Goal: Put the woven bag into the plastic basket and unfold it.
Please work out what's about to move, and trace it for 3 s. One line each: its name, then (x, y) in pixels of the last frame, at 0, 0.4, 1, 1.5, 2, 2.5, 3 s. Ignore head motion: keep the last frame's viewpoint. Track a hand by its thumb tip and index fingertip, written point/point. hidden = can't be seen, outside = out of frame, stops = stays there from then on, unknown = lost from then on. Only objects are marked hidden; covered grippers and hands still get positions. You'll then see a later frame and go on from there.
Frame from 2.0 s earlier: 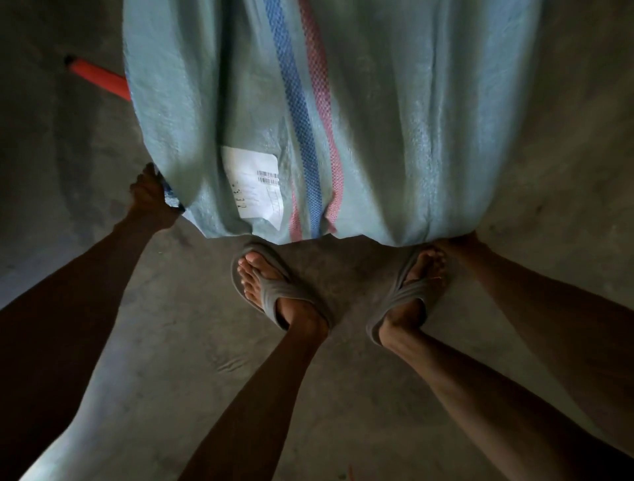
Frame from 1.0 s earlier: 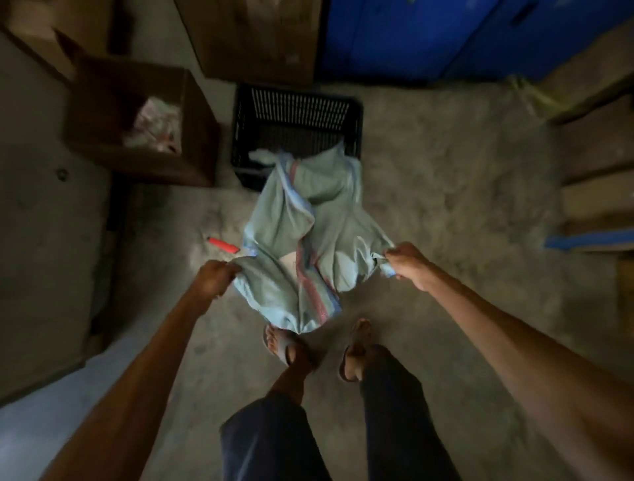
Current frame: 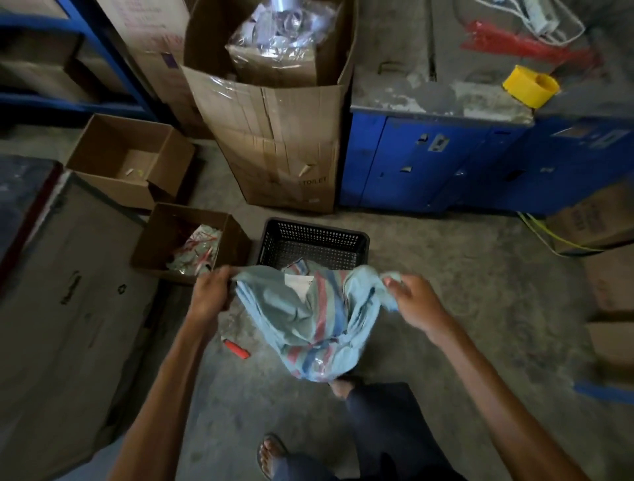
pale green woven bag: (315, 317) (335, 292) (336, 233) (325, 208) (313, 159) (308, 165) (301, 124)
left hand: (228, 266)/(241, 279) (236, 223)/(243, 235) (192, 102)/(209, 121) (225, 72)/(230, 94) outside outside outside
right hand: (384, 278)/(377, 292) (424, 214)/(419, 237) (457, 50)/(449, 78) (432, 48)/(431, 69) outside outside outside

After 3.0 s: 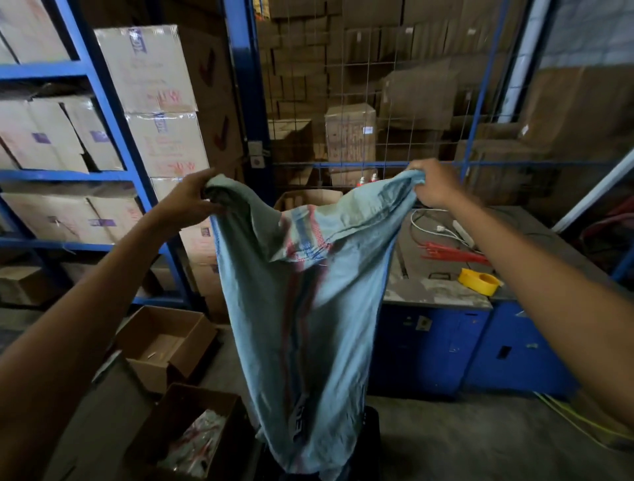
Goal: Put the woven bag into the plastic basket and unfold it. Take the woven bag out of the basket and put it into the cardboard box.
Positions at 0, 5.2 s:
pale green woven bag: (307, 312) (121, 439)
left hand: (224, 211)/(230, 190) (91, 416)/(84, 381)
right hand: (418, 189)/(406, 183) (120, 401)/(129, 329)

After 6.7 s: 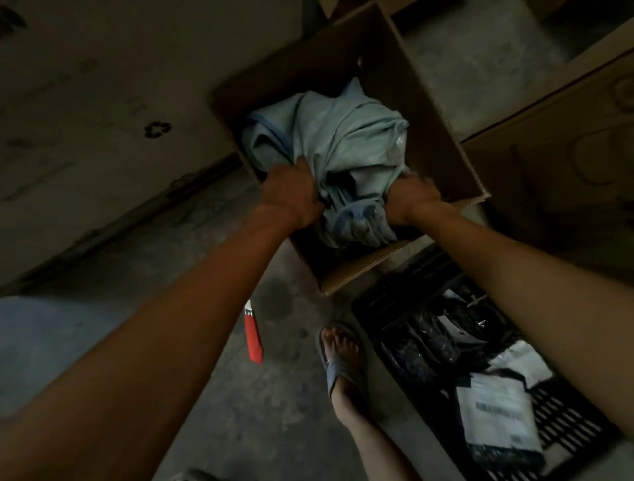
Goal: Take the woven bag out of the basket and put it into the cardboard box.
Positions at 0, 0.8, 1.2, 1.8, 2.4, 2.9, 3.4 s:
pale green woven bag: (332, 159) hidden hidden (356, 150) stops
red utility knife: (253, 333) (253, 333) (250, 320) outside hidden hidden hidden
left hand: (324, 201)/(299, 151) (188, 406)/(162, 376) (210, 376)/(180, 358) outside unknown
right hand: (376, 205)/(391, 186) (240, 357)/(254, 354) (255, 334)/(265, 322) outside unknown

